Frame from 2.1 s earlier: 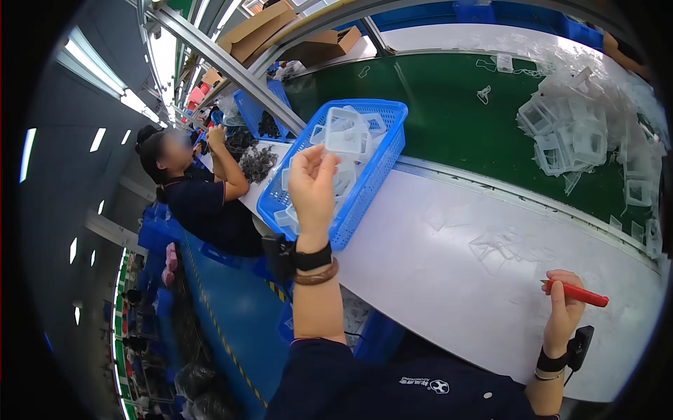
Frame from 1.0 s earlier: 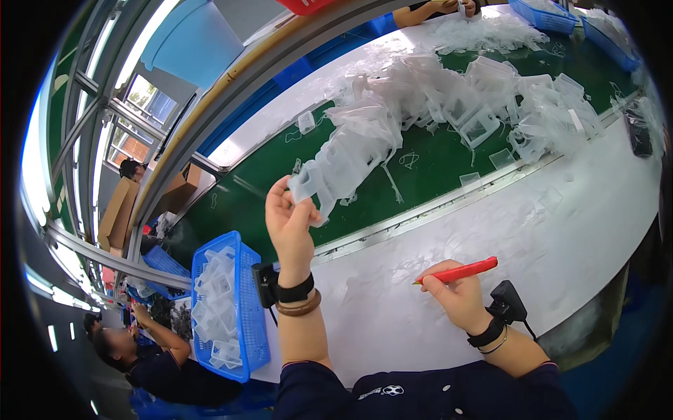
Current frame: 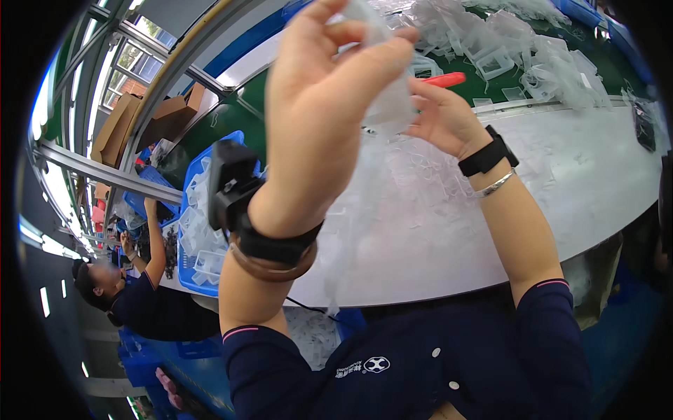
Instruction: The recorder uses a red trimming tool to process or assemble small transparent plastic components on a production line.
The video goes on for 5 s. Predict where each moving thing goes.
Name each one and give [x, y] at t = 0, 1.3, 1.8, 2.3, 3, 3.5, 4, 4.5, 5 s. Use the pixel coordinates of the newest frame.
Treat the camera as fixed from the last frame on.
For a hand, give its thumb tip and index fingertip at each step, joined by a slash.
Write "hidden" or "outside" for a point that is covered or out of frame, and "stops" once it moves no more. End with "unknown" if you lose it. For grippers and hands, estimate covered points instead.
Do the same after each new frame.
red trimming tool: [442, 81] [460, 258] [524, 239] [525, 222] [513, 235] [562, 211] [537, 221] [527, 218] [556, 216]
translucent molded plastic sheet: [373, 147] [417, 182] [439, 193] [455, 178] [460, 178] [454, 189] [464, 180] [464, 178] [464, 188]
clear rectangular plastic frame: hidden hidden hidden [403, 229] [403, 229] [335, 227] [384, 185] stops
clear rectangular plastic frame: hidden hidden [399, 247] hidden hidden [404, 249] [386, 253] [368, 257] [349, 261]
clear rectangular plastic frame: hidden [389, 224] [437, 241] hidden hidden [460, 235] stops
clear rectangular plastic frame: hidden [419, 241] [475, 235] [483, 242] [486, 243] [498, 229] stops
left hand: [379, 44]/outside [348, 202]/[342, 187] [393, 234]/[392, 215] [470, 220]/[473, 214] [465, 227]/[471, 220] [313, 210]/[313, 202] [475, 218]/[484, 211] [469, 220]/[477, 215] [340, 240]/[334, 235]
right hand: [421, 78]/[403, 85] [434, 274]/[436, 272] [499, 251]/[498, 251] [502, 218]/[495, 216] [494, 221]/[495, 216] [544, 199]/[545, 197] [513, 219]/[508, 217] [499, 216]/[496, 217] [539, 202]/[541, 202]

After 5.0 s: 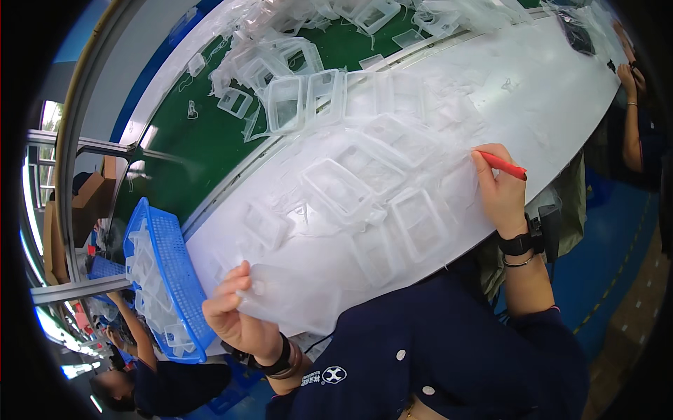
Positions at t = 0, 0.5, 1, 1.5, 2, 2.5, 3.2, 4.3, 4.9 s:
red trimming tool: [502, 165] [476, 182] [470, 184] [459, 192] [504, 179] [457, 208] [453, 219] [474, 181] [384, 155]
translucent molded plastic sheet: [379, 168] [380, 161] [386, 162] [392, 154] [383, 169] [386, 169] [382, 171] [375, 166] [358, 147]
clear rectangular plastic frame: [282, 296] [261, 258] [261, 258] [261, 258] hidden hidden hidden hidden hidden
clear rectangular plastic frame: [377, 253] [395, 268] [397, 266] [391, 249] [270, 255] [262, 254] stops
clear rectangular plastic frame: [421, 223] [421, 223] [421, 223] [421, 223] [421, 223] [407, 263] [404, 264] [264, 220] [264, 220]
clear rectangular plastic frame: [336, 187] [336, 187] [336, 187] [336, 187] [336, 187] [336, 187] [336, 187] [336, 187] [322, 195]
left hand: [252, 293]/[243, 292] [404, 215]/[409, 198] [406, 210]/[407, 205] [366, 254]/[360, 254] [260, 240]/[255, 223] [387, 237]/[392, 230] [385, 242]/[390, 237] [318, 195]/[313, 182] [324, 196]/[323, 188]
right hand: [476, 155]/[478, 154] [448, 189]/[445, 190] [438, 193]/[435, 195] [437, 186]/[439, 183] [471, 169]/[471, 168] [425, 225]/[422, 223] [416, 231]/[415, 226] [429, 198]/[426, 193] [352, 173]/[349, 172]

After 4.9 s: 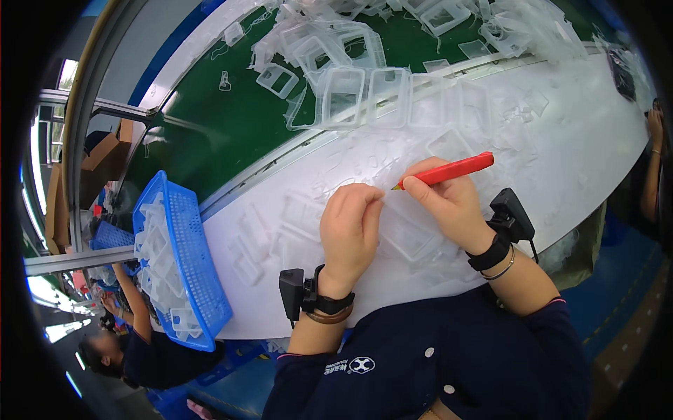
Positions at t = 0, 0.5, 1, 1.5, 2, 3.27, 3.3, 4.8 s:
red trimming tool: [447, 171] [442, 169] [438, 167] [452, 165] [450, 164] [517, 131] [517, 133] [538, 129]
translucent molded plastic sheet: [421, 157] [418, 157] [404, 167] [408, 160] [419, 156] [454, 145] [456, 144] [433, 147]
clear rectangular plastic frame: [387, 210] [374, 213] [199, 266] [278, 173] stops
left hand: [376, 201]/[377, 194] [350, 230]/[347, 229] [190, 231]/[179, 225] [357, 217]/[364, 196] [420, 230]/[387, 192] [438, 138]/[444, 130] [437, 141]/[444, 132] [262, 199]/[261, 180]
right hand: [412, 184]/[407, 182] [407, 182]/[410, 180] [410, 174]/[412, 175] [419, 172]/[420, 171] [417, 170]/[416, 170] [488, 133]/[482, 136] [489, 135]/[482, 137] [509, 125]/[506, 129]

